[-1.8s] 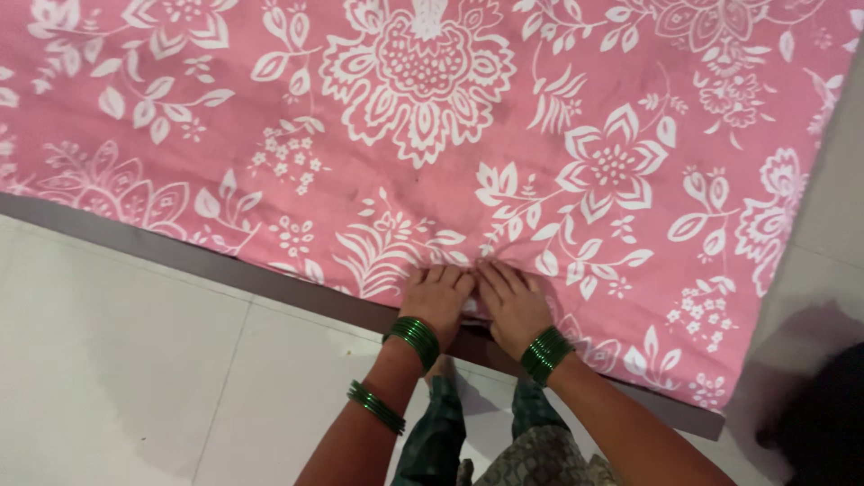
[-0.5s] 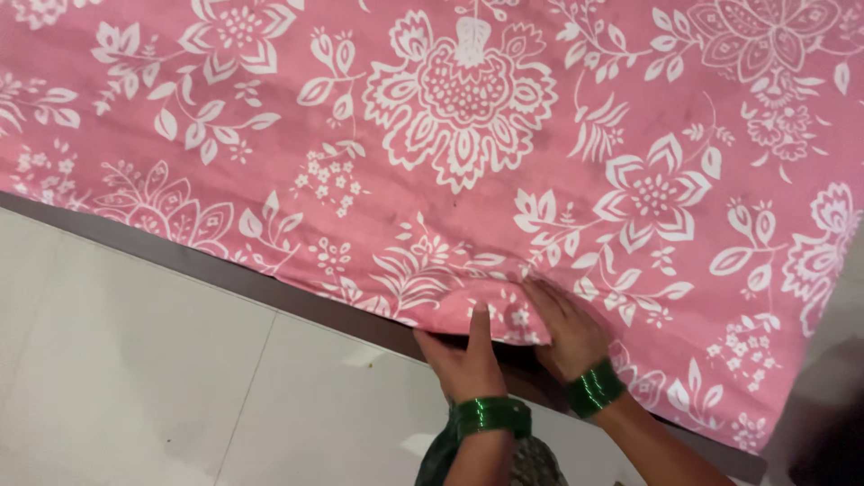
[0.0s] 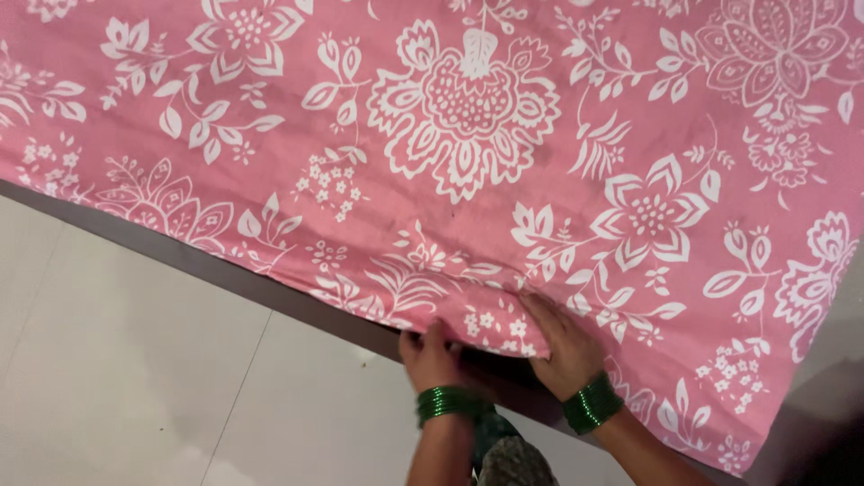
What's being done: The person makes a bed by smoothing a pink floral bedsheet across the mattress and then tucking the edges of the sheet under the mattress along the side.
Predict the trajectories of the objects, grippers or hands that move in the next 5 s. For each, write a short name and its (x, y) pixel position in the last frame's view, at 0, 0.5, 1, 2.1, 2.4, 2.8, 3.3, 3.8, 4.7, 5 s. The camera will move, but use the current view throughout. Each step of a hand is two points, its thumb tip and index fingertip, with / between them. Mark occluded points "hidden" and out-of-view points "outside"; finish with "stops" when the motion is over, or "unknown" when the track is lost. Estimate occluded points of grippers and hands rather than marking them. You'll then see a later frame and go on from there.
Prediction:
pink floral bedsheet: (452, 162) (459, 166) (461, 170) (450, 168) (457, 167) (454, 129) (444, 17) outside (383, 52) (382, 83)
left hand: (437, 320)/(419, 318) (456, 314)/(448, 303) (455, 333)/(450, 336) (415, 282)/(408, 282) (403, 285)/(405, 294) (399, 277)/(395, 287) (382, 287)/(351, 253) (389, 282)/(384, 272) (367, 298)/(373, 295) (403, 324)/(412, 302)
right hand: (542, 352)/(526, 293) (536, 353)/(521, 297) (492, 374)/(487, 313) (517, 354)/(488, 303) (499, 368)/(483, 315) (506, 367)/(497, 337) (418, 306)/(409, 282) (397, 293)/(404, 264) (451, 355)/(457, 328) (460, 350)/(452, 337)

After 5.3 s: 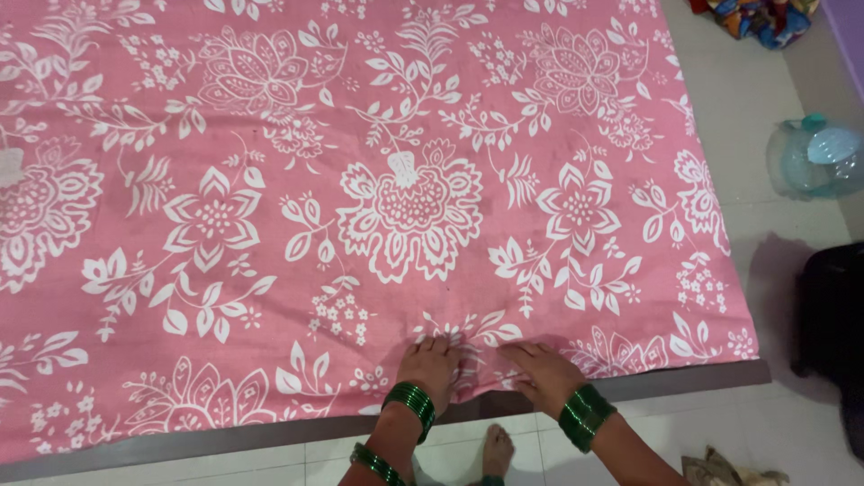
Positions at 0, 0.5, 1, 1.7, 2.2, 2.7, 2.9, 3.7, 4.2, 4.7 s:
pink floral bedsheet: (358, 203) (380, 203) (382, 210) (371, 224) (333, 231) (300, 255) (286, 256) (265, 242) (261, 234) (223, 233)
left hand: (454, 387)/(455, 353) (456, 364)/(465, 341) (463, 369)/(494, 316) (448, 387)/(460, 342) (399, 375)/(408, 318) (406, 367)/(406, 320) (382, 393)/(382, 339) (340, 395)/(320, 346) (336, 389)/(318, 343) (306, 404)/(304, 356)
right hand: (519, 382)/(500, 347) (525, 376)/(498, 333) (540, 353)/(505, 312) (513, 354)/(487, 305) (494, 387)/(459, 324) (449, 382)/(426, 326) (441, 386)/(417, 324) (376, 393)/(353, 341) stops

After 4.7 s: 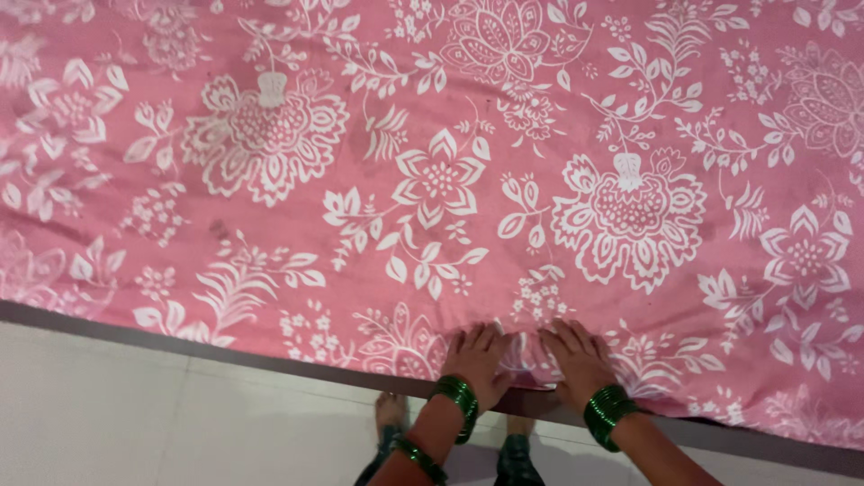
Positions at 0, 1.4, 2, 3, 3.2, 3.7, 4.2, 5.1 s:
pink floral bedsheet: (445, 196) (427, 187) (419, 171) (419, 170) (424, 170) (417, 172) (396, 175) (425, 159)
left hand: (506, 377)/(504, 331) (373, 384)/(397, 359) (387, 367)/(396, 358) (418, 334)/(424, 296) (407, 311)/(416, 294) (402, 339)/(427, 291) (394, 338)/(415, 308) (408, 374)/(432, 324)
right hand: (558, 384)/(541, 330) (497, 379)/(480, 345) (487, 348)/(463, 315) (504, 335)/(480, 275) (492, 367)/(483, 288) (512, 338)/(488, 293) (505, 365)/(473, 318) (538, 388)/(523, 361)

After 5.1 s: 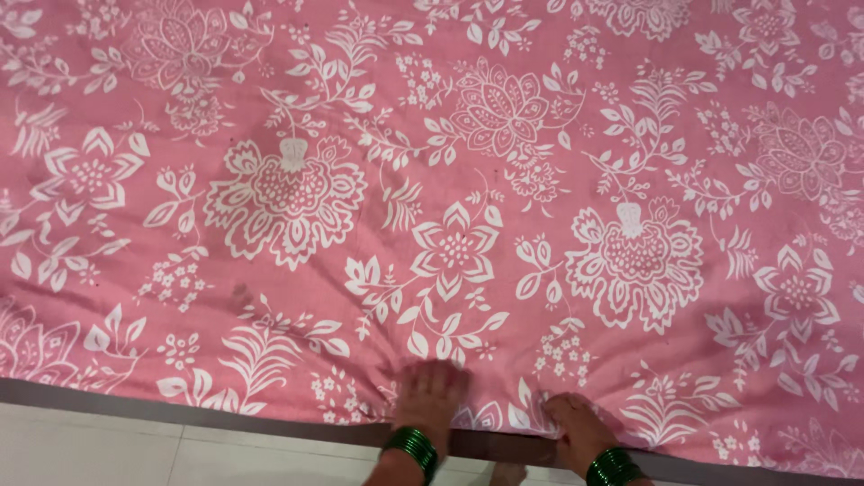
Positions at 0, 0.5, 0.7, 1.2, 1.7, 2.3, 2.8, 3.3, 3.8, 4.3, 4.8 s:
pink floral bedsheet: (439, 216) (459, 223) (483, 215) (525, 228) (524, 156) (431, 196) (389, 204) (372, 196) (383, 163) (375, 150) (380, 140)
left hand: (437, 432)/(456, 378) (497, 458)/(494, 389) (503, 466)/(498, 394) (505, 461)/(500, 389) (489, 408)/(490, 347) (329, 415)/(334, 365) (297, 383)/(308, 365) (294, 362)/(305, 350) (291, 371)/(311, 360) (289, 356)/(298, 339) (296, 365)/(295, 357)
right hand: (565, 437)/(547, 410) (620, 432)/(609, 422) (614, 441)/(605, 434) (624, 483)/(602, 449) (536, 415)/(533, 405) (413, 426)/(413, 389) (393, 413)/(393, 408) (396, 409)/(396, 405) (396, 400)/(398, 395) (395, 397)/(399, 391) unknown

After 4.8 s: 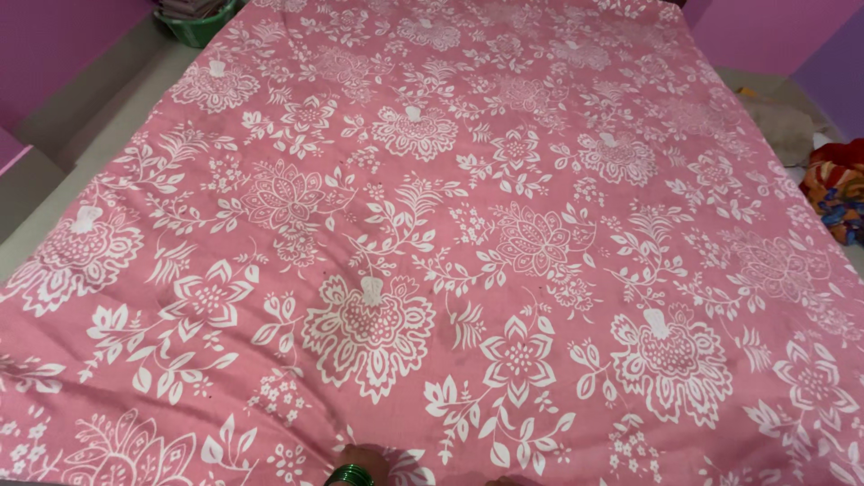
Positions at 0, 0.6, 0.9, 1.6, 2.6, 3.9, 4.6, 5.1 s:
pink floral bedsheet: (445, 263) (446, 291) (448, 302) (448, 316) (461, 372) (431, 363) stops
left hand: (376, 475)/(371, 468) (399, 473)/(401, 464) (445, 484)/(452, 453) (454, 484)/(456, 456) (463, 472)/(469, 425) outside outside outside

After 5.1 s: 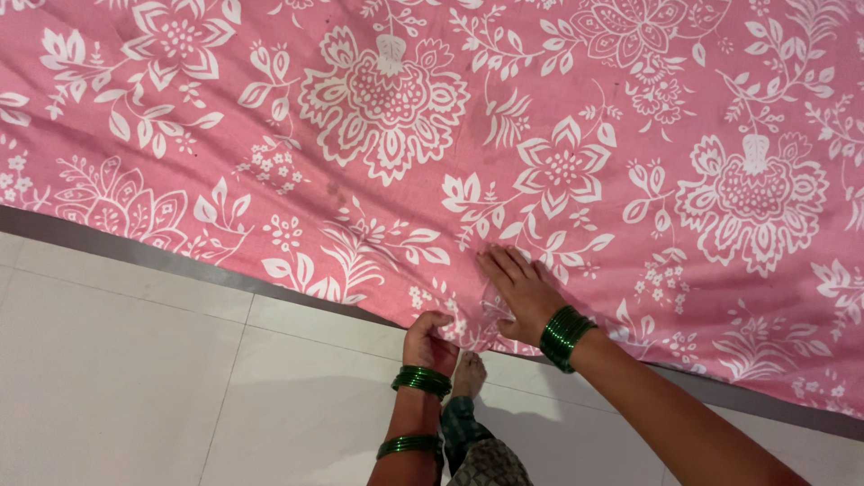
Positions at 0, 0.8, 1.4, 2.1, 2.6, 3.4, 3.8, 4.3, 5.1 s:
pink floral bedsheet: (452, 155) (454, 161) (467, 159) (463, 154) (462, 147) (366, 120) (339, 110) (345, 115) (336, 99)
left hand: (443, 315)/(438, 317) (403, 333)/(397, 332) (372, 287)/(410, 255) (374, 248)/(387, 245) (368, 250)/(382, 258) (361, 254)/(387, 276) (290, 242)/(308, 254) (294, 241)/(311, 259) (228, 238)/(252, 230)
right hand: (501, 326)/(482, 254) (511, 276)/(495, 217) (520, 286)/(497, 229) (499, 313)/(476, 273) (492, 321)/(480, 268) (379, 285)/(361, 225) (356, 283)/(346, 223) (361, 277)/(348, 219) (330, 261)/(331, 251)

